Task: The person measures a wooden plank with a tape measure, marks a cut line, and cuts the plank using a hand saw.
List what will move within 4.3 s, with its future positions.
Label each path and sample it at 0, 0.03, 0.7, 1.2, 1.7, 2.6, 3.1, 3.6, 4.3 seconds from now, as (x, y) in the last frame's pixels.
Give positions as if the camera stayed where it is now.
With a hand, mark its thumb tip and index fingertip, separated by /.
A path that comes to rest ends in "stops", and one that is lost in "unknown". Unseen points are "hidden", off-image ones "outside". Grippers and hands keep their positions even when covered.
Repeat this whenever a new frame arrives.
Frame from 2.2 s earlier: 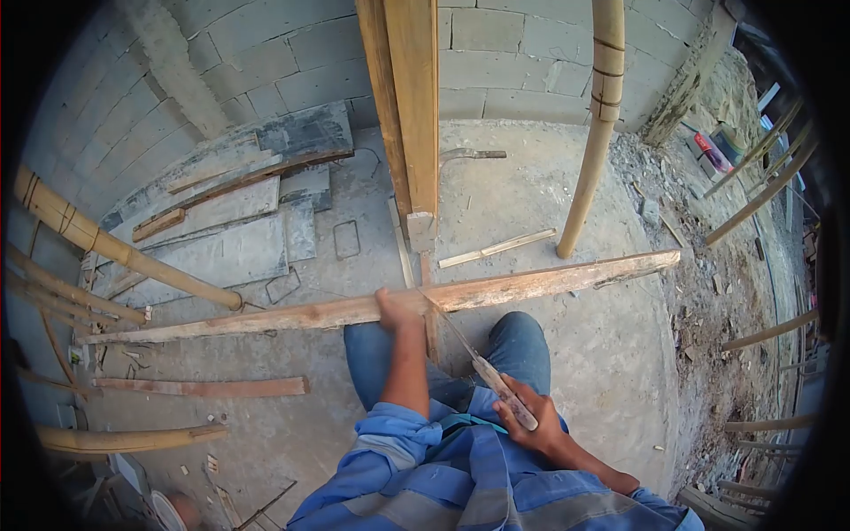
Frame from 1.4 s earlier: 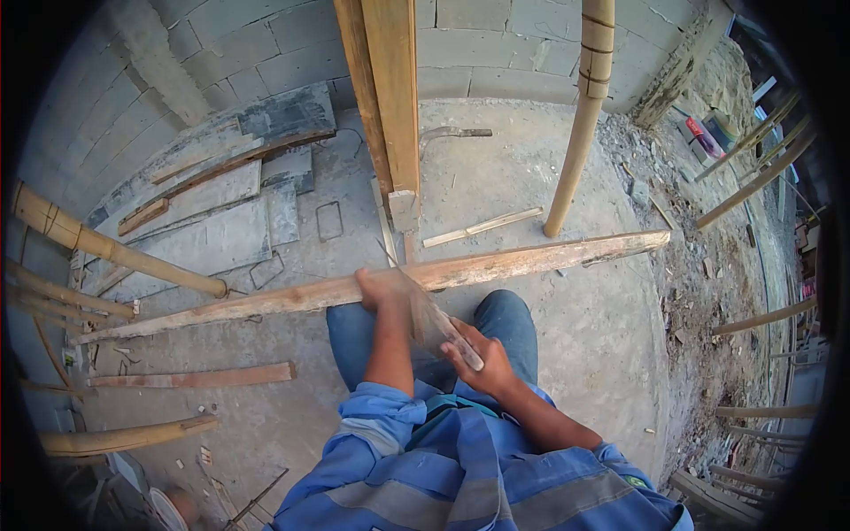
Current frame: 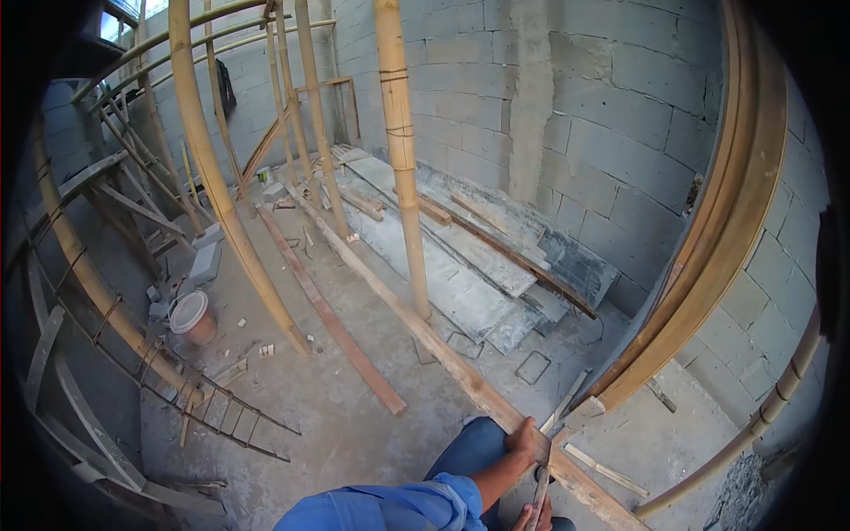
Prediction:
long wooden plank: (491, 402) (491, 401) (480, 403) (475, 400) (470, 396) (532, 454) (538, 457) stops
hand saw with wooden handle: (545, 478) (546, 475) (544, 482) (547, 486) (550, 490) (564, 491) (552, 514) (564, 488) outside

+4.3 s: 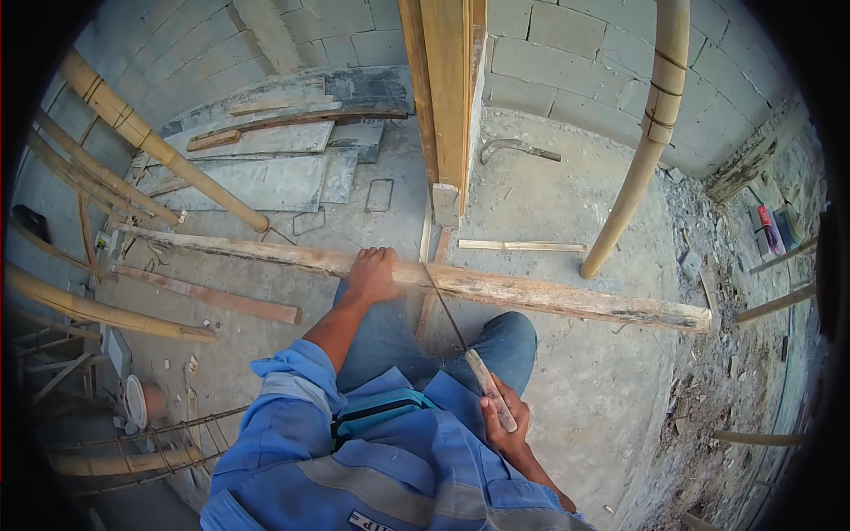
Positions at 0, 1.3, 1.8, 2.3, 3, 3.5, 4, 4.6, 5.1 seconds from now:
hand saw with wooden handle: (467, 350) (476, 363) (454, 329) (451, 322) (432, 292) (472, 333) (427, 275) (464, 348) (473, 352)
right hand: (482, 399)/(491, 374) (488, 405)/(500, 381) (465, 374)/(476, 350) (468, 372)/(476, 351) (447, 334)/(455, 317) (495, 378)/(501, 360) (437, 310)/(444, 300) (484, 402)/(491, 384) (490, 394)/(493, 379)

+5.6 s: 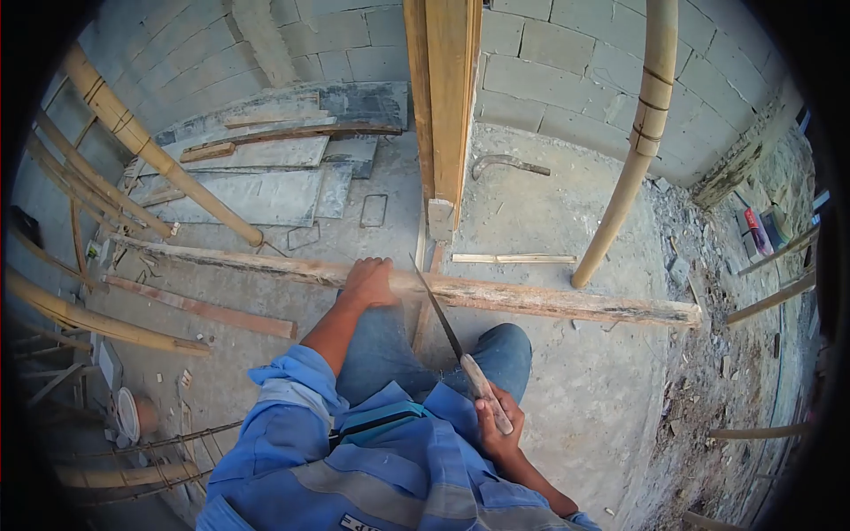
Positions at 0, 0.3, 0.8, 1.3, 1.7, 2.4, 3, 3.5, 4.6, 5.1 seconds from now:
long wooden plank: (406, 283) (407, 284) (407, 282) (417, 284) (478, 280) (508, 275) (406, 286) (406, 287) (402, 307) (409, 294)
hand saw with wooden handle: (460, 353) (460, 345) (470, 359) (476, 358) (478, 354) (450, 297) (438, 298) (431, 290) (431, 312) (442, 295)
left hand: (395, 298)/(386, 271) (396, 298)/(388, 271) (397, 296)/(388, 270) (397, 299)/(388, 272) (390, 287)/(383, 265) (393, 285)/(386, 262) (396, 301)/(386, 277) (398, 302)/(385, 279) (394, 316)/(386, 289) (398, 309)/(390, 287)
right hand: (478, 404)/(483, 387) (474, 381)/(477, 366) (484, 401)/(486, 387) (482, 400)/(486, 380) (472, 392)/(474, 374) (442, 310)/(448, 302) (445, 337)/(453, 326) (439, 321)/(443, 313) (448, 354)/(453, 339) (461, 343)/(460, 330)

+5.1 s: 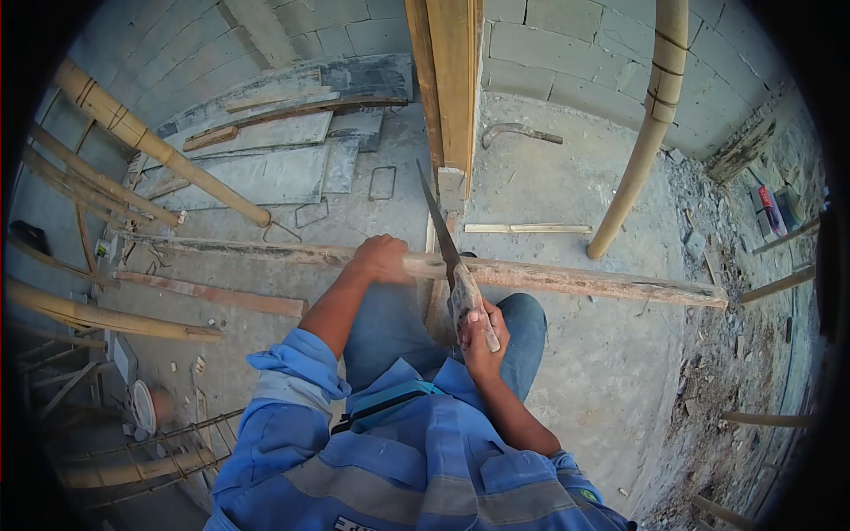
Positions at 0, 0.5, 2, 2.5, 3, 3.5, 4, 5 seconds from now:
long wooden plank: (420, 265) (428, 250) stops
hand saw with wooden handle: (454, 265) (467, 280) (479, 297) (488, 324) (488, 313) (487, 312) (485, 321) (465, 286)
left hand: (409, 282)/(400, 259) (414, 264)/(406, 247) stops
right hand: (475, 316)/(474, 303) (471, 328)/(480, 313) (506, 344)/(499, 338) (518, 370)/(508, 365) (513, 344)/(501, 341) (514, 351)/(506, 346) (514, 363)/(508, 354) (496, 324)/(490, 325)

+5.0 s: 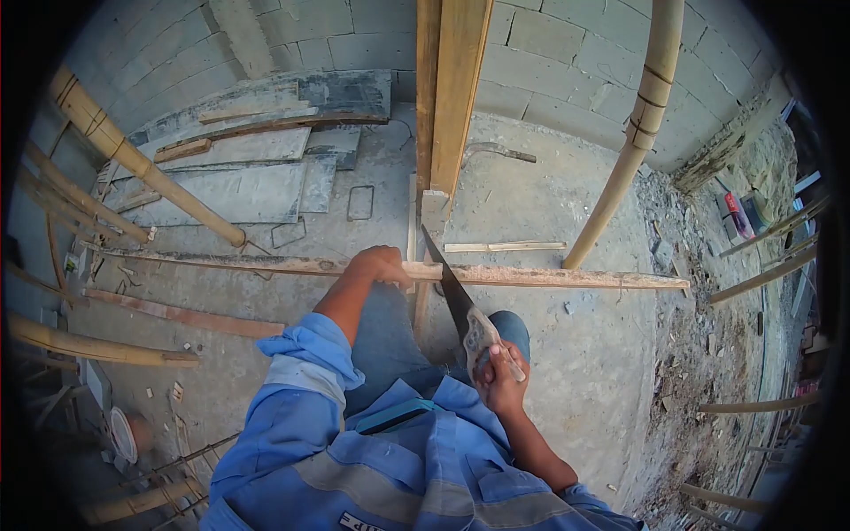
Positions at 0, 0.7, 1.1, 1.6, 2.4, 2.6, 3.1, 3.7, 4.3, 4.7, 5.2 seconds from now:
long wooden plank: (417, 271) (416, 269) (418, 271) (411, 292) (414, 290) (412, 292) (411, 294) (409, 287) (416, 288) (452, 283) (504, 309)
hand saw with wooden handle: (465, 311) (452, 288) (449, 272) (445, 301) (455, 305) (465, 322) (463, 323) (482, 345) (524, 329) (550, 318) (595, 347)
left hand: (401, 289)/(389, 283) (402, 285)/(389, 282) (403, 285)/(390, 280) (407, 302)/(392, 279) (410, 300)/(401, 278) (408, 303)/(400, 281) (402, 301)/(395, 281) (403, 298)/(393, 276) (406, 299)/(400, 276) (440, 302)/(427, 285) (542, 316)/(524, 319)
right hand: (497, 345)/(490, 346) (479, 317)/(474, 321) (473, 295)/(467, 295) (469, 335)/(469, 322) (469, 341)/(472, 325) (480, 371)/(485, 350) (475, 366)/(482, 347) (506, 389)/(508, 370) (545, 382)/(545, 361) (560, 380)/(558, 358) (581, 401)/(588, 385)

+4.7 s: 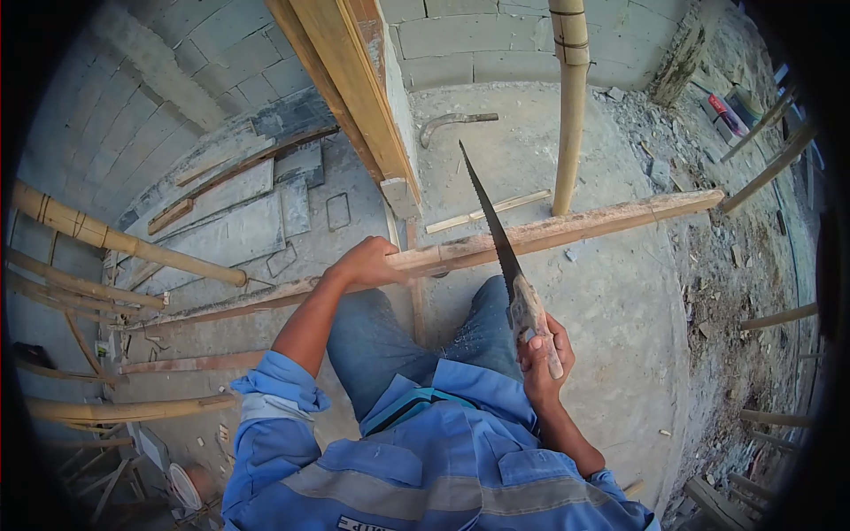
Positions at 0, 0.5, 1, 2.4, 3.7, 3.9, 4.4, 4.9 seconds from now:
long wooden plank: (414, 263) (475, 275) (546, 268) (564, 276) (559, 277) stops
hand saw with wooden handle: (513, 272) (567, 293) (596, 293) (580, 297) (577, 277) (555, 314) (529, 346) (559, 306)
left hand: (406, 285)/(392, 272) (516, 272)/(502, 280) (580, 255)/(552, 259) (584, 262)/(548, 265) (566, 260)/(534, 270) (562, 257)/(531, 266) stops
right hand: (536, 338)/(538, 313) (562, 357)/(574, 336) (570, 330)/(589, 325) (555, 320)/(575, 317) (554, 304)/(573, 300) (524, 348)/(544, 343) (502, 374)/(528, 371) (529, 335)/(551, 334)

